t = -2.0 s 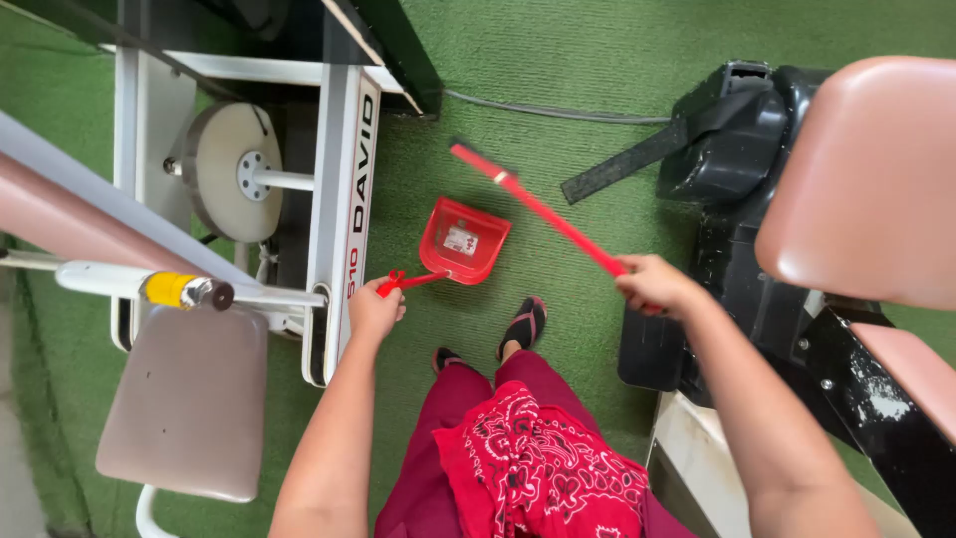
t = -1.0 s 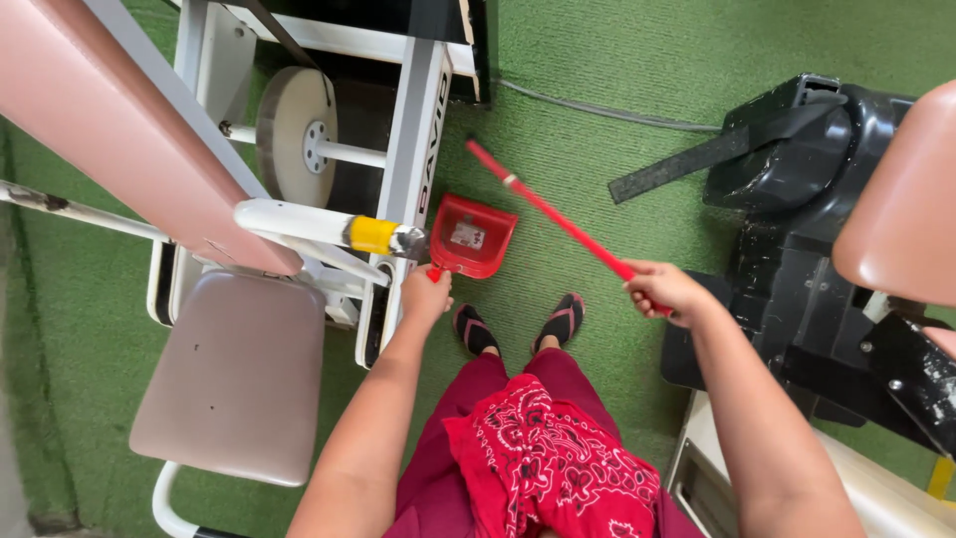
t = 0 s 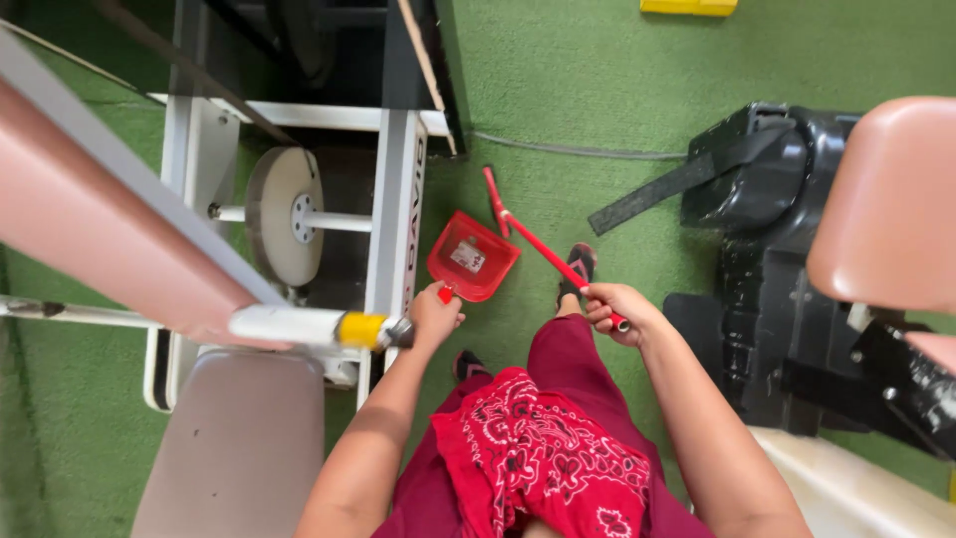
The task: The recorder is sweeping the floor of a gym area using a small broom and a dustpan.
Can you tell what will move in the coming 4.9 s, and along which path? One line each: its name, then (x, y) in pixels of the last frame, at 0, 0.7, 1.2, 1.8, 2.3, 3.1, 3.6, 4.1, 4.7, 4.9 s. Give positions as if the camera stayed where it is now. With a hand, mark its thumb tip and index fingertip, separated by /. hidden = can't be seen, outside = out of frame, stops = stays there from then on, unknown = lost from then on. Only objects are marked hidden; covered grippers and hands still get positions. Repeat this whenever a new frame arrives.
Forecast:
red long-handled dustpan: (471, 259) (577, 133) (579, 128) (561, 129) (572, 82) outside outside outside outside outside
small red broom with black bristles: (538, 245) (727, 94) (631, 150) (600, 159) (639, 70) outside outside (716, 6) outside outside
left hand: (455, 300)/(446, 281) (550, 174)/(538, 163) (558, 154)/(546, 145) (543, 154)/(532, 150) (532, 87)/(525, 83) outside outside outside outside outside
right hand: (586, 289)/(595, 296) (720, 156)/(726, 152) (695, 201)/(676, 193) (611, 224)/(601, 215) (675, 146)/(659, 130) (822, 28)/(824, 30) (711, 43)/(695, 35) (684, 57)/(688, 51) (745, 3)/outside outside

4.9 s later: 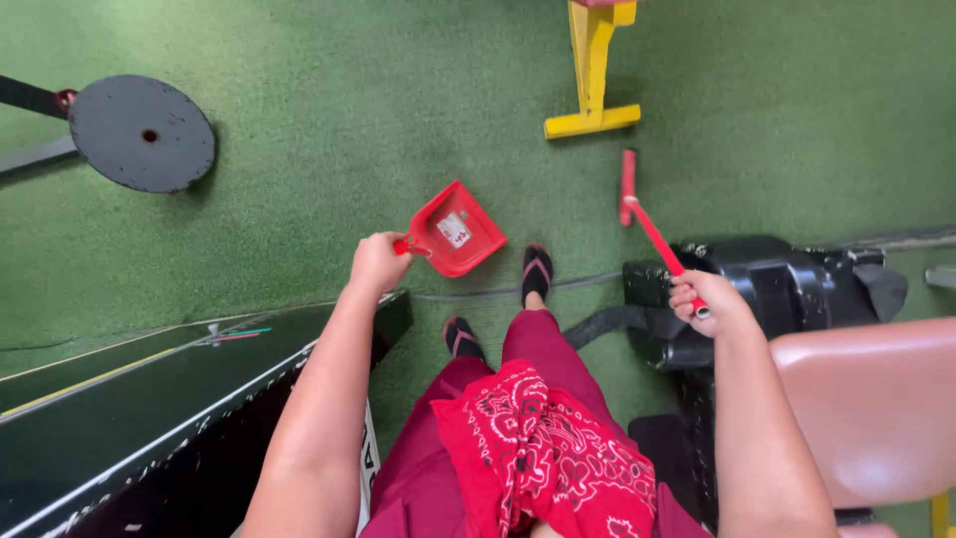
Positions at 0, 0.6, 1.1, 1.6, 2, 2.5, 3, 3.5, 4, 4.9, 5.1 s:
red long-handled dustpan: (454, 232) (460, 190) (396, 159) (326, 144) (315, 140) (309, 133) (303, 130) (288, 165) (280, 180) (245, 201) (208, 168)
small red broom with black bristles: (651, 232) (486, 204) (512, 116) (471, 84) (379, 123) (428, 21) (356, 27) (353, 40) (309, 33) (270, 122) (267, 33)
left hand: (407, 254)/(404, 238) (435, 211)/(424, 201) (345, 225)/(336, 212) (314, 187)/(305, 180) (300, 171)/(290, 170) (297, 187)/(290, 181) (288, 212)/(281, 209) (312, 213)/(302, 217) (299, 227)/(292, 231) (239, 240)/(239, 238) (208, 213)/(207, 210)
right hand: (672, 276)/(680, 276) (512, 265)/(503, 255) (577, 151)/(562, 141) (486, 158)/(488, 157) (442, 155)/(433, 150) (461, 82)/(463, 92) outside (426, 79)/(427, 76) outside (344, 94)/(340, 101) (329, 18)/(331, 15)

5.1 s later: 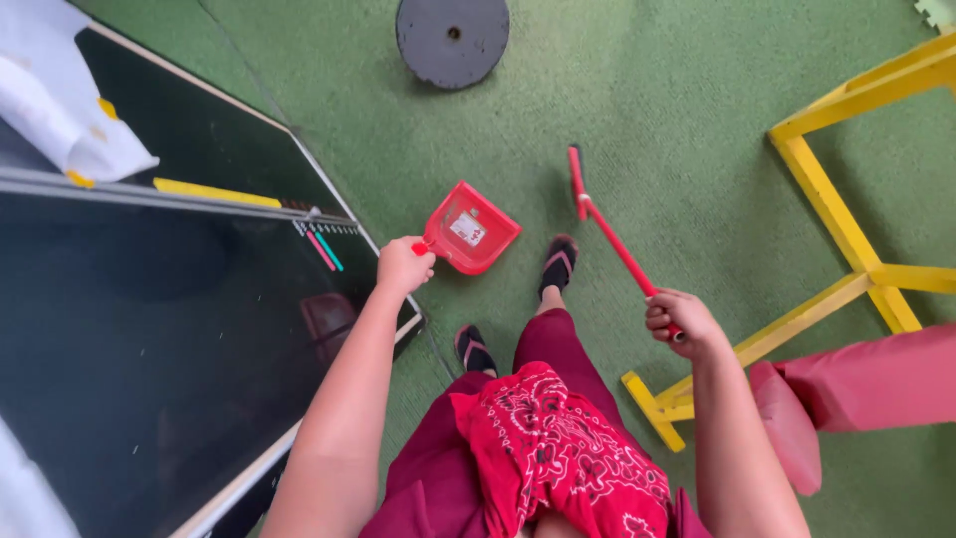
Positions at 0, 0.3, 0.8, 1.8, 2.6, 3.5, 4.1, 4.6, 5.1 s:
red long-handled dustpan: (469, 230) (497, 169) (522, 121) (487, 129) (672, 99) (770, 125) (749, 111) (762, 59) (740, 9)
small red broom with black bristles: (611, 236) (726, 180) (594, 130) (512, 164) (771, 221) (792, 209) (743, 184) (797, 211) (699, 74)
left hand: (430, 255)/(430, 242) (450, 199)/(445, 187) (491, 146)/(481, 136) (458, 136)/(452, 129) (609, 90)/(616, 74) (753, 100)/(748, 92) (724, 96)/(718, 85) outside outside
right hand: (650, 298)/(653, 296) (751, 218)/(759, 222) (584, 222)/(586, 199) (522, 235)/(522, 219) (747, 278)/(752, 281) (788, 281)/(771, 268) (680, 204)/(688, 198) (761, 272)/(763, 267) (645, 96)/(658, 93)

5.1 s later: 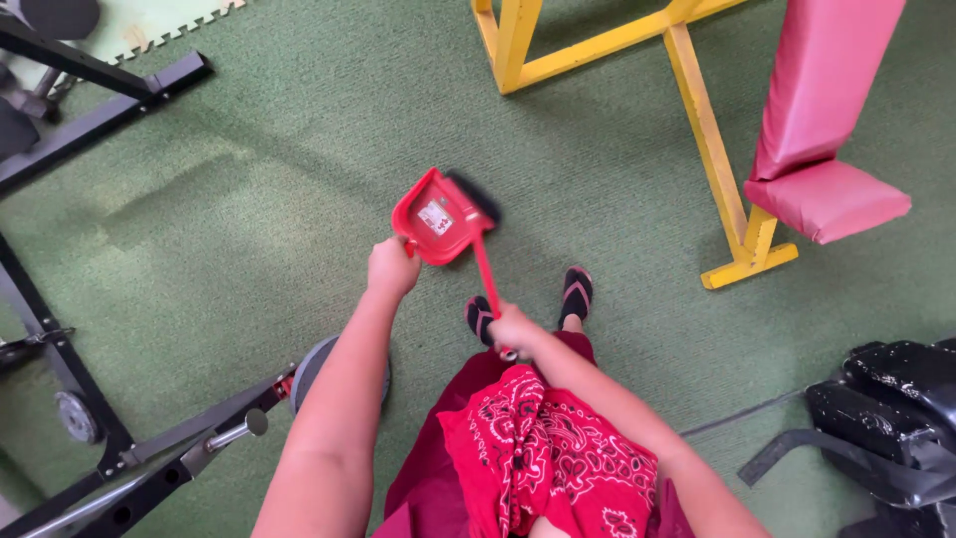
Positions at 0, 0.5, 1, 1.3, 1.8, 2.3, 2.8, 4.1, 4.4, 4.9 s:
red long-handled dustpan: (436, 220) (413, 213) (383, 177) (374, 174) (304, 187) (272, 191) (261, 194) (229, 104) (228, 104) (216, 106)
small red broom with black bristles: (482, 260) (579, 193) (449, 183) (448, 177) (556, 144) (326, 226) (426, 167) outside (290, 91) outside
left hand: (416, 251)/(409, 243) (343, 257)/(342, 242) (357, 206)/(348, 198) (331, 221)/(324, 205) (251, 231)/(248, 213) (243, 218)/(243, 210) (239, 223)/(235, 209) (218, 162)/(208, 166) (220, 151)/(211, 156) (214, 142)/(209, 152)
right hand: (497, 328)/(489, 299) (642, 240)/(636, 229) (464, 256)/(458, 234) (503, 215)/(489, 203) (582, 181)/(591, 180) (346, 283)/(341, 263) (429, 223)/(429, 221) outside (348, 137)/(343, 126) outside

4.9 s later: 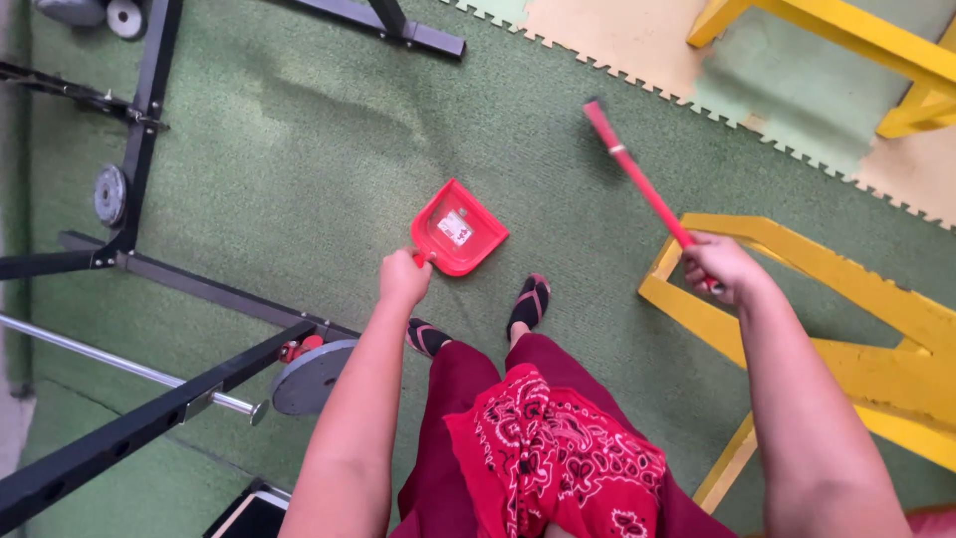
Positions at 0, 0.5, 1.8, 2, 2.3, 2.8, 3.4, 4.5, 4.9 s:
red long-handled dustpan: (456, 230) (438, 237) (332, 250) (326, 246) (322, 247) (361, 221) (545, 105) (602, 66) (562, 52)
small red broom with black bristles: (644, 185) (478, 254) (482, 272) (517, 259) (367, 288) (416, 250) (710, 149) (741, 178) (551, 104)
left hand: (430, 259)/(418, 253) (416, 269)/(410, 261) (274, 272)/(275, 254) (284, 275)/(286, 259) (285, 274)/(286, 259) (280, 242)/(289, 222) (475, 117)/(477, 97) (528, 32)/(530, 22) (509, 20)/(515, 9)
right hand: (680, 258)/(671, 251) (516, 321)/(510, 292) (520, 357)/(520, 328) (507, 320)/(511, 314) (375, 356)/(383, 332) (438, 323)/(438, 316) (706, 229)/(706, 232) (720, 260)/(722, 243) (504, 166)/(525, 148)

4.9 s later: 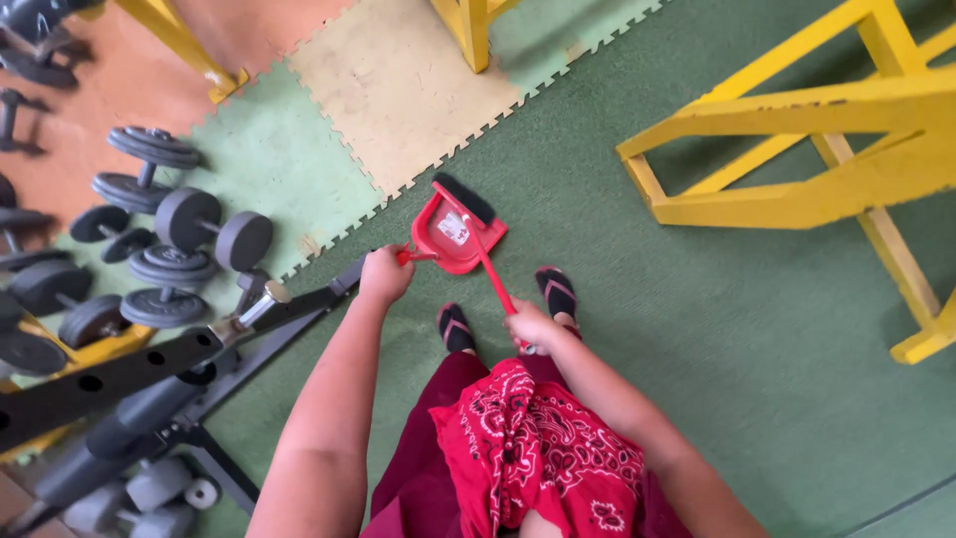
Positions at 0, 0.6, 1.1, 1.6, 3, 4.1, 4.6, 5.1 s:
red long-handled dustpan: (454, 232) (512, 266) (578, 295) (581, 294) (547, 229) (517, 215) (521, 238) (554, 361)
small red broom with black bristles: (484, 256) (596, 335) (746, 410) (617, 346) (669, 401) (625, 368) (548, 337) outside
left hand: (409, 263)/(402, 249) (438, 273)/(444, 256) (525, 302)/(527, 283) (536, 304)/(536, 288) (500, 203)/(503, 196) (460, 203)/(473, 190) (470, 209)/(481, 198) (499, 312)/(517, 301)
right hand: (511, 324)/(504, 294) (609, 425)/(611, 426) (703, 429)/(706, 436) (616, 428)/(613, 407) (629, 444)/(635, 446) (576, 395)/(580, 399) (516, 415)/(526, 392) outside

